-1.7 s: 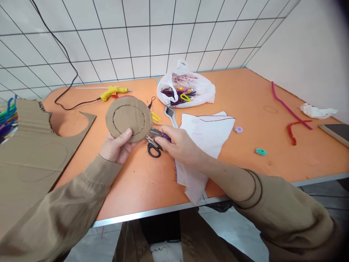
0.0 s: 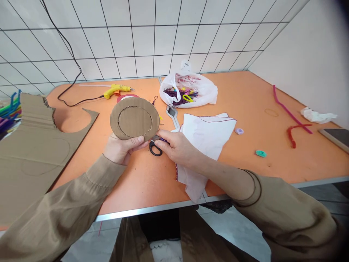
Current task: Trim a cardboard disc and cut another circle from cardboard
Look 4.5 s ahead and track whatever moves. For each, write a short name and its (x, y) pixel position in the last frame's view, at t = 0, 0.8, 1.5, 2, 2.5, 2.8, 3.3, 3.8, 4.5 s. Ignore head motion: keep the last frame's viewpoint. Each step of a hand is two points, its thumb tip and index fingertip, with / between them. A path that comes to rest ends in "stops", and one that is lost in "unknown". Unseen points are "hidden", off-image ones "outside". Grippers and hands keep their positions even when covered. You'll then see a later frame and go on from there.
brown cardboard disc: (135, 121) (137, 117) (135, 115) (143, 120) (138, 118) (136, 118) (136, 116) (137, 122) (145, 138)
purple-handled thread snips: (160, 138) (162, 136) (167, 128) (174, 125) (165, 145) (166, 144) (168, 138) (165, 136) (163, 146)
left hand: (147, 137)/(138, 114) (148, 135)/(145, 125) (134, 127)/(136, 122) (137, 130)/(141, 122) (136, 128)/(137, 123) (136, 128)/(137, 122) (135, 129)/(136, 122) (128, 128)/(130, 124) (134, 133)/(139, 124)
right hand: (156, 141)/(157, 146) (157, 138)/(158, 143) (158, 136)/(164, 135) (162, 130)/(162, 125) (153, 144)/(162, 149) (162, 131)/(152, 145) (164, 127)/(156, 141) (163, 141)/(154, 129) (165, 147)/(154, 136)

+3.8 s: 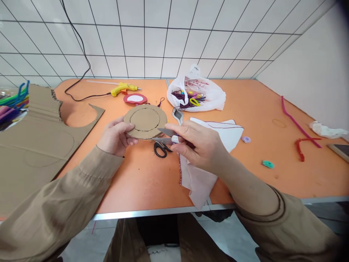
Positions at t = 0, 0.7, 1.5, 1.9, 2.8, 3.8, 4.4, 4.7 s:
brown cardboard disc: (145, 121) (150, 138) (150, 137) (143, 113) (137, 118) (152, 132) (153, 132) (150, 127)
purple-handled thread snips: (173, 138) (171, 147) (173, 145) (178, 132) (174, 129) (187, 124) (191, 123) (180, 120)
left hand: (135, 126)/(138, 123) (140, 133)/(145, 123) (137, 131)/(145, 125) (138, 124)/(138, 117) (150, 130)/(148, 125) (146, 128)/(151, 125) (149, 129)/(152, 126) (144, 126)/(147, 122)
right hand: (171, 143)/(163, 129) (173, 149)/(161, 137) (174, 151)/(163, 134) (188, 139)/(168, 131) (168, 134)/(167, 132) (189, 116)/(175, 125) (192, 113)/(178, 124) (181, 121)/(175, 134)

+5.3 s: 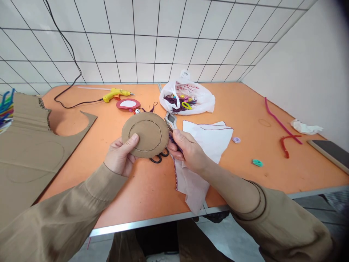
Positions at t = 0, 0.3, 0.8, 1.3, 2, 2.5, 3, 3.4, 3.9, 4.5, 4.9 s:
brown cardboard disc: (146, 135) (146, 135) (146, 136) (144, 133) (141, 132) (141, 133) (139, 130) (141, 132) (143, 135) stops
purple-handled thread snips: (172, 133) (172, 134) (171, 133) (173, 136) (174, 129) (173, 125) (175, 129) (173, 126) (170, 131) (168, 130) (167, 129)
left hand: (140, 134)/(142, 132) (141, 136)/(143, 133) (143, 135)/(143, 133) (138, 134)/(139, 131) (134, 131)/(136, 128) (135, 132)/(136, 125) (132, 131)/(133, 127) (134, 132)/(136, 126) (138, 133)/(139, 130) stops
right hand: (171, 126)/(179, 146) (170, 126)/(177, 144) (170, 126)/(177, 143) (174, 123)/(173, 144) (174, 125)/(166, 137) (170, 127)/(169, 139) (176, 124)/(166, 127) (175, 126)/(169, 139) (173, 125)/(176, 146) stops

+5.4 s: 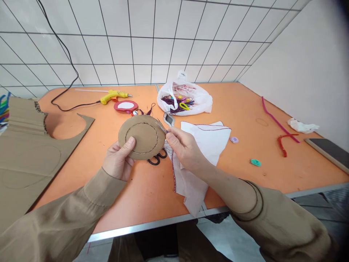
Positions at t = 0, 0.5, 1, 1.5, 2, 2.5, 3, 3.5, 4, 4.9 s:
brown cardboard disc: (142, 137) (142, 137) (142, 136) (142, 137) (143, 138) (139, 135) (128, 128) (119, 123) (119, 124) (131, 131)
purple-handled thread snips: (164, 130) (165, 131) (168, 130) (166, 130) (167, 130) (168, 129) (162, 136) (150, 157) (150, 150) (155, 151)
left hand: (138, 136)/(138, 132) (135, 136)/(137, 132) (136, 135)/(138, 131) (137, 136)/(139, 131) (137, 136)/(140, 130) (133, 133)/(137, 126) (121, 128)/(123, 121) (111, 123)/(113, 115) (110, 125)/(112, 114) (129, 132)/(128, 121)
right hand: (166, 132)/(172, 144) (164, 132)/(172, 144) (171, 126)/(174, 145) (167, 132)/(174, 143) (167, 133)/(169, 142) (169, 129)/(164, 143) (159, 140)/(157, 144) (153, 163)/(149, 161) (155, 154)/(151, 159) (153, 156)/(153, 159)

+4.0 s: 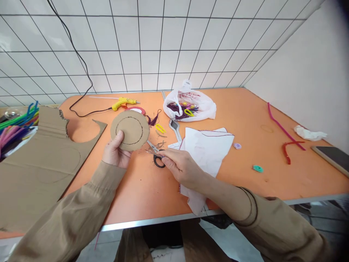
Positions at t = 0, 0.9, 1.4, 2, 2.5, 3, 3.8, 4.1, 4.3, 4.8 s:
brown cardboard disc: (130, 130) (141, 136) (139, 135) (139, 135) (136, 134) (139, 137) (141, 136) stops
purple-handled thread snips: (158, 154) (162, 155) (163, 150) (164, 153) (164, 156) (165, 160) (160, 164) (159, 164) (157, 167) (163, 161)
left hand: (123, 131)/(125, 121) (139, 137)/(138, 127) (135, 138)/(135, 129) (136, 138)/(135, 129) (133, 137)/(132, 128) (133, 137)/(135, 131) (135, 139)/(136, 129) stops
right hand: (162, 157)/(159, 162) (161, 159)/(160, 162) (164, 146)/(159, 160) (158, 158)/(163, 161) (165, 149)/(158, 163) (157, 164)/(158, 166) (156, 168)/(154, 165) (158, 167)/(153, 166) (158, 171)/(154, 170) (159, 164)/(163, 172)

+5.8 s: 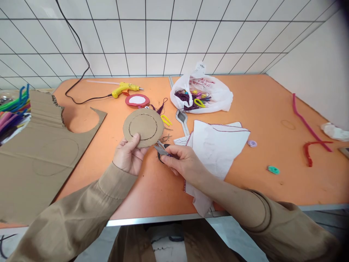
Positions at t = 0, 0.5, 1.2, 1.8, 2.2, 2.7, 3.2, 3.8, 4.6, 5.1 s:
purple-handled thread snips: (166, 152) (166, 152) (168, 150) (168, 149) (169, 149) (169, 149) (169, 147) (171, 148) (169, 148) (173, 147)
left hand: (140, 133)/(139, 122) (146, 135)/(143, 125) (154, 138)/(147, 133) (155, 138)/(149, 134) (156, 138)/(148, 134) (157, 139)/(151, 135) (154, 137)/(150, 133) (162, 143)/(155, 136) (157, 140)/(152, 134) (161, 143)/(153, 132)
right hand: (160, 157)/(167, 163) (161, 156)/(167, 161) (162, 154)/(167, 160) (163, 152)/(169, 158) (163, 151)/(170, 158) (162, 150)/(166, 157) (163, 149)/(163, 154) (163, 152)/(164, 157) (162, 150)/(165, 157) (167, 148)/(166, 155)

